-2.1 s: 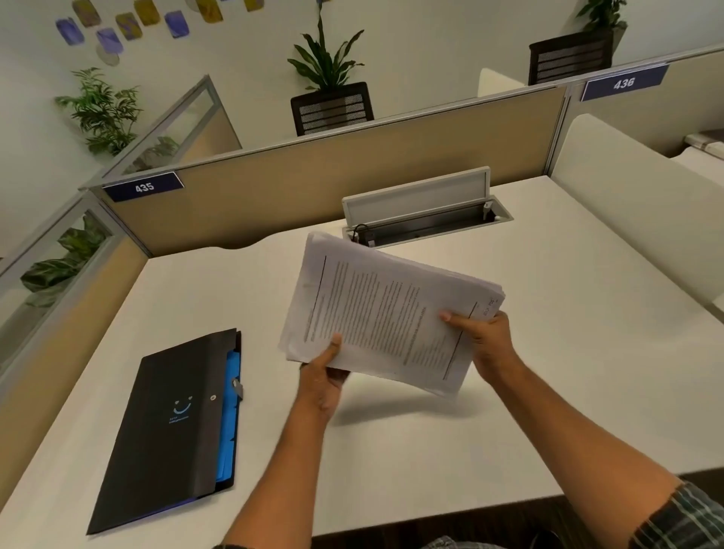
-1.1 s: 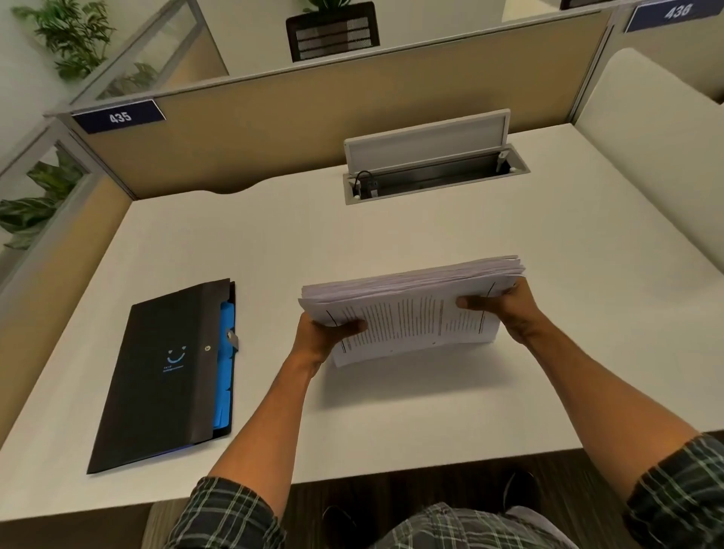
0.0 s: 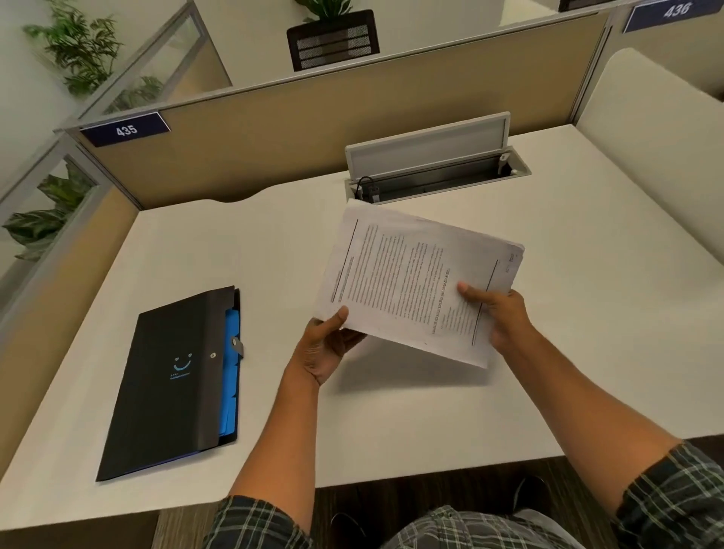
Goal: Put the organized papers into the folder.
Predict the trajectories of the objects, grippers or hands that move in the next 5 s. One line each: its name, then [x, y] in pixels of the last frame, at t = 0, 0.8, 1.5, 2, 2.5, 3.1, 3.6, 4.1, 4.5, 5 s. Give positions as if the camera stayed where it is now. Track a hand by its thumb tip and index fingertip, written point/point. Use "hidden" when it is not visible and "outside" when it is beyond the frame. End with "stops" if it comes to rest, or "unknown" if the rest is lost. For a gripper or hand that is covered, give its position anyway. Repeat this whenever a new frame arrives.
stack of printed white papers: [417, 283] [386, 311] [393, 333] [395, 335] [396, 337] [393, 331] stops
left hand: [351, 309]/[352, 291] [358, 315]/[352, 299] [359, 320]/[348, 310] [348, 333]/[341, 319] [346, 335]/[340, 322] [339, 317]/[322, 299] [269, 320]/[252, 295] [226, 352]/[200, 341] [230, 377]/[209, 360] [210, 372]/[196, 348]
right hand: [459, 290]/[463, 279] [476, 314]/[457, 314] [431, 320]/[432, 322] [430, 329]/[449, 312] [432, 329]/[445, 304] [416, 311]/[428, 281] [318, 306]/[321, 276] [241, 350]/[255, 326] [227, 351]/[250, 346] [236, 340]/[240, 344]

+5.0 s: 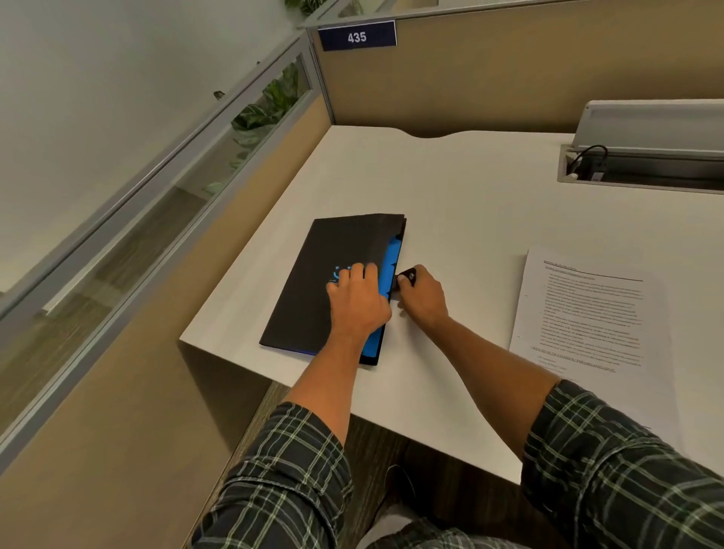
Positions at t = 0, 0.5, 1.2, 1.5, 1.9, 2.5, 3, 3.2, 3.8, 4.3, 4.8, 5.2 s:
stack of printed white papers: [592, 334] [592, 334] [592, 334] [592, 334] [592, 334] [589, 347] [592, 348] [595, 347] [595, 349] [591, 345] [638, 307] [641, 212]
black accordion folder with blue pockets: [338, 285] [373, 270] [432, 282] [435, 280] [418, 280] [444, 287] [461, 294] [461, 292] [458, 291] [459, 291] [454, 286] [452, 290]
left hand: [377, 297]/[369, 270] [350, 253]/[355, 255] [387, 236]/[387, 243] [396, 236]/[399, 244] [367, 234]/[371, 241] [427, 235]/[423, 240] [441, 248]/[444, 258] [442, 246]/[444, 256] [442, 244]/[441, 256] [443, 246]/[442, 258] [436, 243]/[439, 251] [444, 239]/[438, 241]
right hand: [404, 277]/[405, 282] [416, 239]/[422, 246] [510, 257]/[508, 237] [508, 261]/[515, 240] [505, 262]/[509, 246] [600, 315]/[672, 323] [607, 343]/[676, 334] [607, 343]/[672, 342] [621, 342]/[654, 344] [627, 324]/[647, 321] [678, 301]/[685, 292] [689, 213]/[697, 208]

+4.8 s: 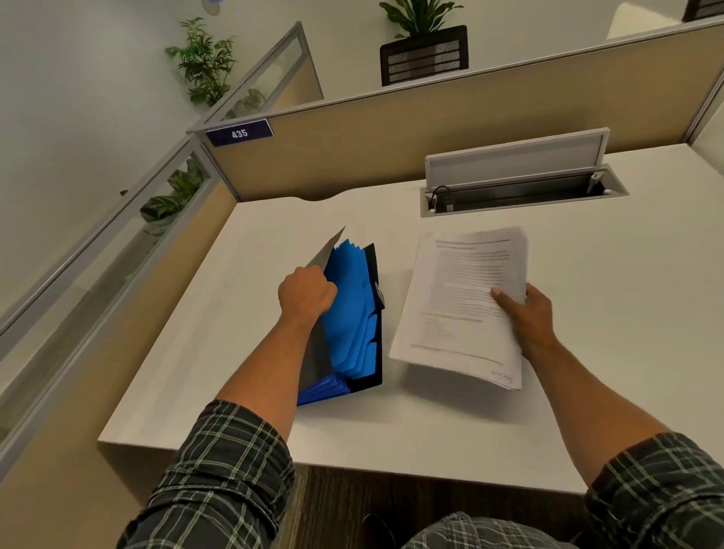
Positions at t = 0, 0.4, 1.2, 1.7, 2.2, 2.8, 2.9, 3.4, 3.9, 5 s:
stack of printed white papers: [466, 303] [434, 238] [393, 266] [375, 277] [372, 275] [362, 289] [361, 293] [370, 301] [370, 309] [379, 313]
black accordion folder with blue pockets: [342, 320] [343, 323] [328, 318] [320, 320] [320, 319] [329, 322] [338, 321] [375, 322] [376, 328] [374, 332]
left hand: [316, 289]/[317, 295] [322, 284]/[318, 287] [310, 275]/[311, 281] [308, 271]/[310, 283] [314, 276]/[313, 287] [322, 272]/[319, 283] [327, 269]/[323, 280] [347, 267]/[342, 281] [349, 269]/[345, 285] [350, 273]/[345, 287]
right hand: [493, 292]/[498, 284] [466, 232]/[474, 227] [411, 231]/[413, 221] [387, 238]/[388, 223] [389, 236]/[394, 222] [376, 256]/[383, 246] [376, 265]/[382, 257] [374, 293]/[388, 269] [385, 293]/[395, 261] [359, 388]/[358, 384]

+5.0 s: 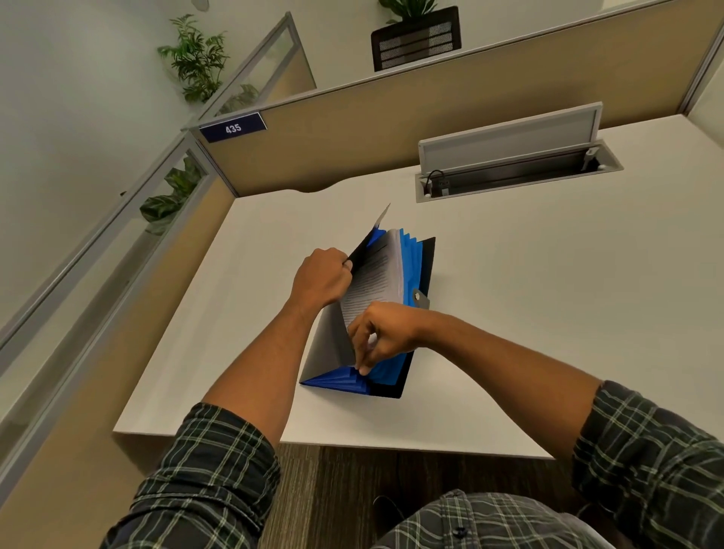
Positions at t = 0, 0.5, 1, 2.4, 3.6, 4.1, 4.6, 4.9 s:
stack of printed white papers: [374, 294] [388, 313] [414, 330] hidden hidden hidden hidden hidden
black accordion folder with blue pockets: [371, 315] [381, 324] [399, 339] [402, 311] stops
left hand: [346, 258]/[342, 272] [366, 265]/[360, 278] [382, 275]/[376, 288] [448, 280]/[422, 288] [431, 324]/[386, 289] [431, 328]/[393, 293] stops
right hand: [358, 367]/[357, 364] [382, 299]/[379, 294] [388, 307]/[390, 270] [457, 315]/[455, 310] [463, 307]/[466, 289] [465, 325]/[450, 306] [451, 323]/[441, 300] [446, 322]/[445, 302]

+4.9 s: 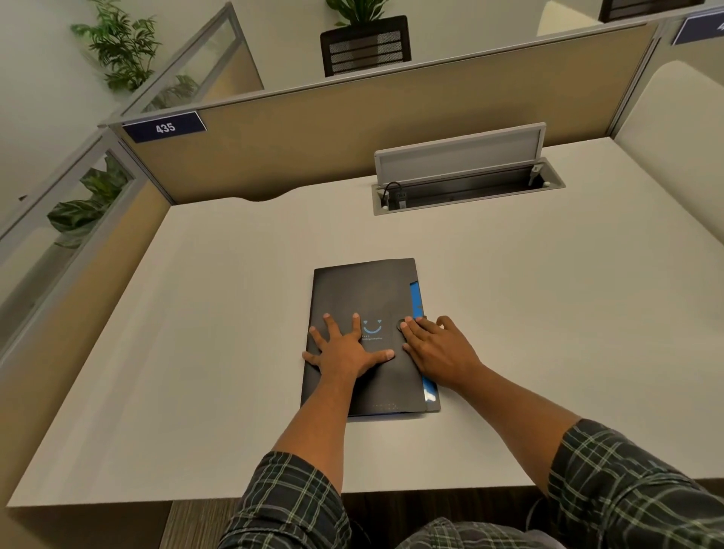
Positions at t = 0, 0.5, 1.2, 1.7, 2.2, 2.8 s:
black accordion folder with blue pockets: [368, 335] [368, 335] [367, 331] [347, 278] [330, 248] [318, 231]
left hand: [396, 354]/[355, 315] [381, 355]/[339, 315] [330, 333]/[314, 343] [310, 309]/[303, 285] [296, 271]/[287, 257] [310, 286]/[294, 249]
right hand: [411, 345]/[409, 323] [412, 345]/[415, 317] [409, 323]/[413, 322] [381, 263]/[390, 274] [359, 246]/[371, 235] [339, 283]/[341, 244]

